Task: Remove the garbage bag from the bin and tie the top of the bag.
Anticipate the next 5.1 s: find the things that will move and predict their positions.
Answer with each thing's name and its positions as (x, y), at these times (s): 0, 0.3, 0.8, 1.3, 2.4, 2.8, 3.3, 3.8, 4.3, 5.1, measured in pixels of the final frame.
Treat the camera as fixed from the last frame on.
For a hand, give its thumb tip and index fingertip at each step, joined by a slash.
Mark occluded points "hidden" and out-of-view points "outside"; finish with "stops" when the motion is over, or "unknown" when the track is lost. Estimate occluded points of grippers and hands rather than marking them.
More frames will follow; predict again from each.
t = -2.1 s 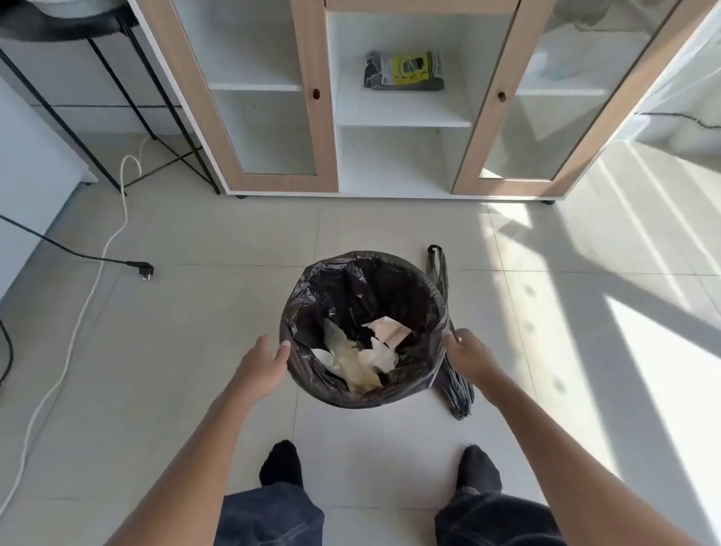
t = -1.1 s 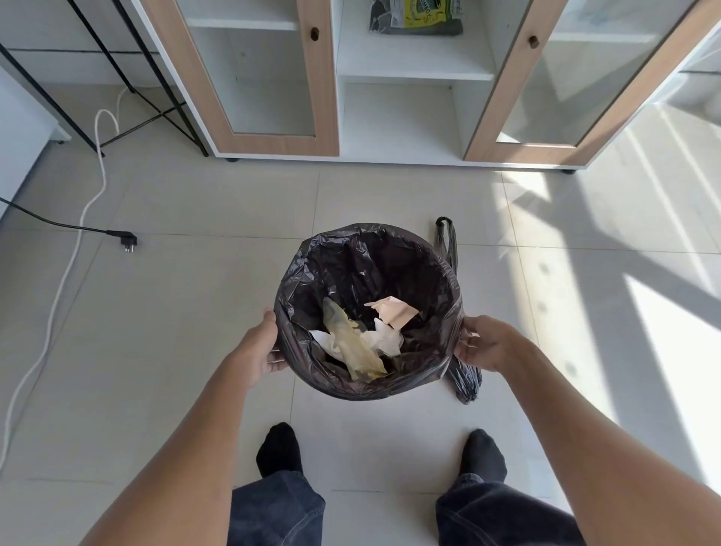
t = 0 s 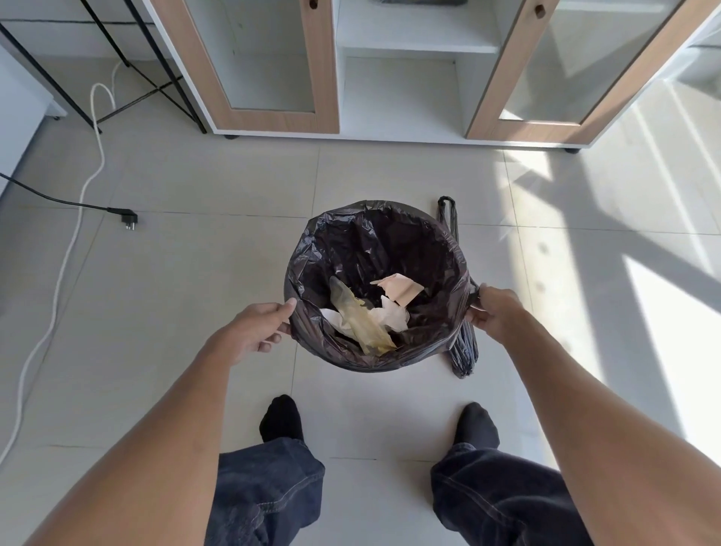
black garbage bag with trash: (377, 286) (377, 286) (373, 280) (372, 275) (380, 277) (376, 280) (371, 280) (369, 275) (371, 267) (366, 256)
red plastic bucket with black handle: (377, 289) (377, 289) (377, 289) (377, 289) (377, 289) (377, 289) (377, 289) (366, 282) (368, 275) (362, 262)
left hand: (296, 299)/(298, 318) (307, 332)/(296, 348) (291, 320)/(285, 319) (274, 304)/(292, 310) (309, 334)/(313, 321) (312, 329)/(306, 322) (320, 340)/(306, 342) (318, 335)/(299, 328) (310, 316)/(301, 310) (292, 284)/(290, 288)
right hand: (481, 287)/(473, 293) (476, 282)/(469, 290) (457, 284)/(461, 291) (458, 282)/(461, 289) (467, 282)/(473, 288) (464, 284)/(469, 289) (461, 285)/(464, 293) (455, 289)/(455, 299) (451, 294)/(446, 302) (432, 299)/(427, 305)

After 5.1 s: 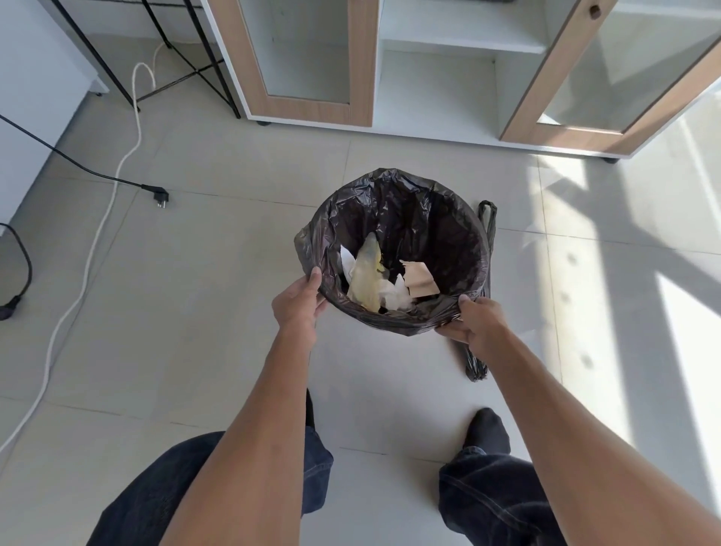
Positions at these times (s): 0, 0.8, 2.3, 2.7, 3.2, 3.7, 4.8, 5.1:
left hand: (320, 272)/(317, 276) (303, 266)/(311, 277) (369, 300)/(370, 315) (312, 264)/(319, 278) (313, 267)/(316, 276) (322, 287)/(318, 283) (321, 267)/(314, 280) (346, 296)/(342, 302)
right hand: (458, 300)/(453, 305) (458, 290)/(463, 297) (450, 289)/(451, 300) (417, 317)/(420, 328) (450, 289)/(456, 298) (449, 289)/(458, 299) (438, 299)/(444, 301) (431, 297)/(435, 300)

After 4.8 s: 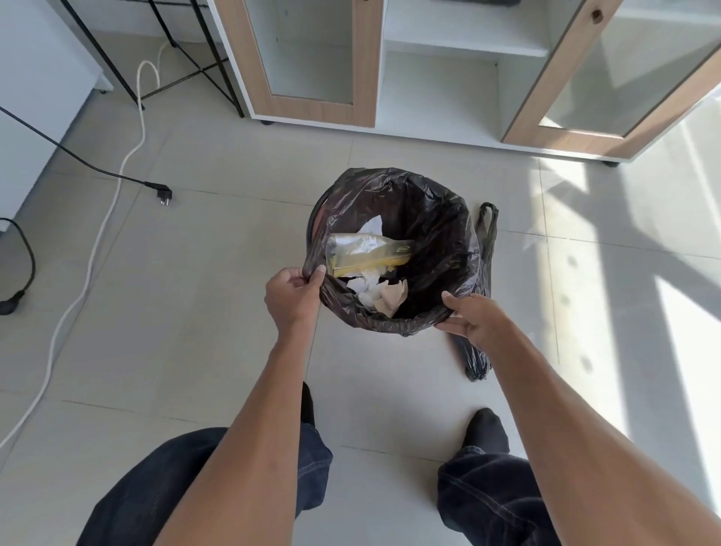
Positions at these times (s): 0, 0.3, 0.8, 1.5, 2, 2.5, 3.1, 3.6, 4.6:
black garbage bag with trash: (394, 250) (402, 251) (396, 258) (403, 266) (406, 266) (407, 263) (394, 265) (395, 263) (392, 258)
red plastic bucket with black handle: (392, 252) (388, 253) (384, 260) (386, 263) (388, 264) (389, 263) (377, 268) stops
left hand: (322, 265)/(315, 278) (347, 294)/(343, 300) (319, 285)/(314, 291) (341, 307)/(342, 316) (352, 300)/(365, 298) (359, 303)/(351, 312) (374, 323)/(386, 317) (360, 317)/(373, 314) (295, 257)/(281, 252)
right hand: (438, 298)/(444, 300) (431, 296)/(435, 299) (426, 316)/(433, 330) (475, 285)/(457, 308) (453, 307)/(423, 320) (467, 285)/(444, 303) (455, 300)/(427, 340) (439, 334)/(435, 337) (465, 306)/(454, 296)

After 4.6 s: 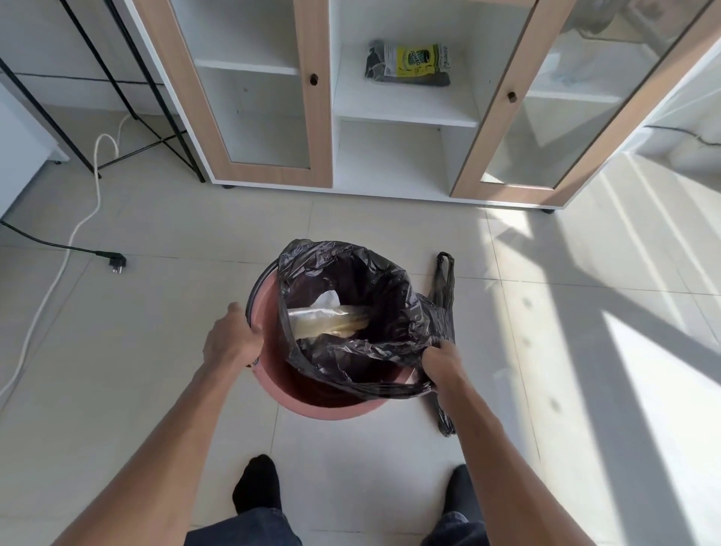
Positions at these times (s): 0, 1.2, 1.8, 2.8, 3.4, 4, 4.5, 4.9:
black garbage bag with trash: (353, 319) (335, 337) (324, 321) (336, 348) (340, 339) (337, 289) (341, 303) (345, 326)
red plastic bucket with black handle: (336, 334) (337, 357) stops
left hand: (253, 326)/(238, 321) (250, 321)/(253, 328) (216, 277)/(223, 272) (249, 267)/(234, 310) (205, 242)/(224, 275) (200, 209)/(212, 206) (229, 203)/(222, 179) (245, 203)/(294, 220)
right hand: (427, 362)/(416, 352) (416, 304)/(415, 304) (417, 255)/(403, 255) (450, 337)/(443, 327) (466, 296)/(473, 319) (491, 209)/(477, 198) (471, 203)/(459, 180) (435, 222)/(417, 216)

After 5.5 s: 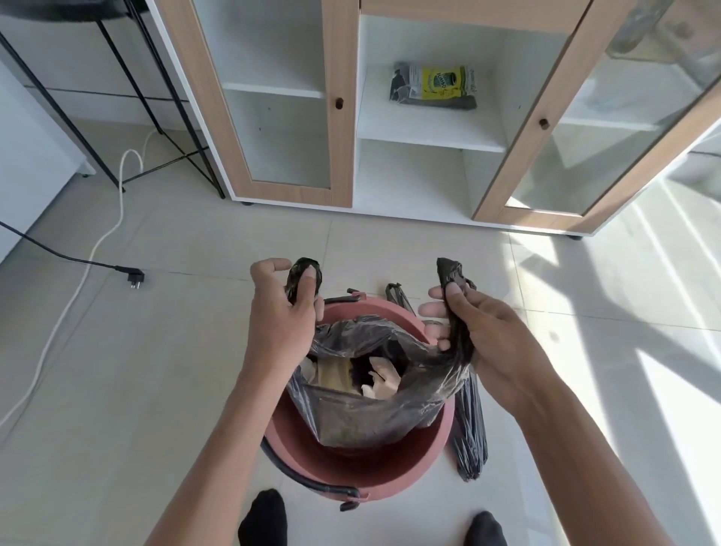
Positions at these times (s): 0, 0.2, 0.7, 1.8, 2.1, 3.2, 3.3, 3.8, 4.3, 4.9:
black garbage bag with trash: (370, 381) (376, 388) (380, 374) (396, 402) (379, 406) (383, 398) (387, 392) (392, 391) (373, 380) (371, 426)
left hand: (305, 267)/(295, 268) (321, 284)/(324, 319) (339, 282)/(334, 316) (306, 256)/(321, 304) (356, 285)/(346, 303) (364, 306)/(348, 314) (349, 314)/(320, 333) (368, 307)/(361, 328) (320, 283)/(323, 288) (366, 309)/(392, 317)
right hand: (451, 283)/(425, 295) (447, 288)/(425, 306) (471, 276)/(468, 271) (488, 284)/(460, 303) (448, 296)/(421, 314) (466, 282)/(460, 295) (476, 281)/(474, 291) (466, 285)/(460, 295) (440, 299)/(435, 310) (434, 317)/(416, 312)

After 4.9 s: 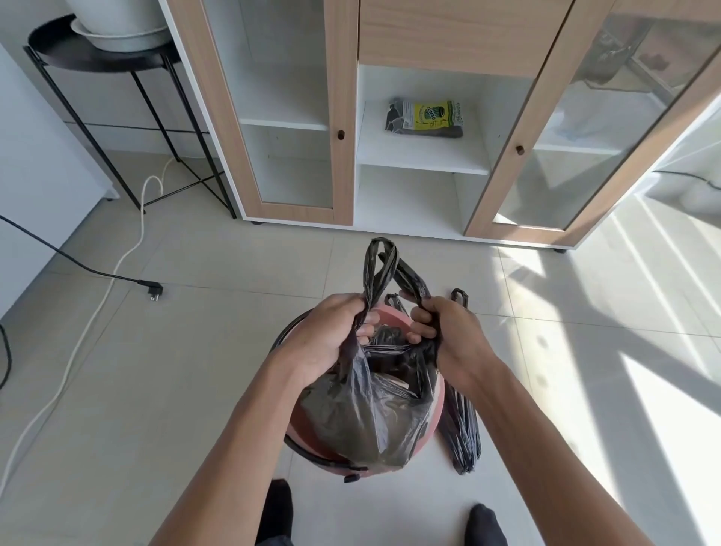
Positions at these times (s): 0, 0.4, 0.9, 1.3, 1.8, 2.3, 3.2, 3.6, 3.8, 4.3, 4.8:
black garbage bag with trash: (370, 396) (381, 392) (378, 394) (377, 390) (380, 389) (384, 388) (377, 382) (380, 378) (384, 370) (359, 318) (375, 330)
left hand: (365, 302)/(386, 307) (382, 295)/(382, 317) (389, 296)/(374, 321) (349, 274)/(384, 311) (391, 316)/(393, 319) (400, 337)/(398, 327) (372, 304)/(375, 285) (371, 292)/(370, 291) (354, 289)/(350, 288) (269, 276)/(260, 281) (291, 253)/(297, 253)
right hand: (421, 309)/(405, 303) (409, 305)/(409, 310) (400, 281)/(395, 305) (408, 288)/(413, 307) (404, 304)/(398, 322) (410, 312)/(392, 322) (404, 290)/(394, 299) (409, 288)/(409, 297) (414, 284)/(418, 303) (469, 285)/(465, 288) (477, 271)/(457, 276)

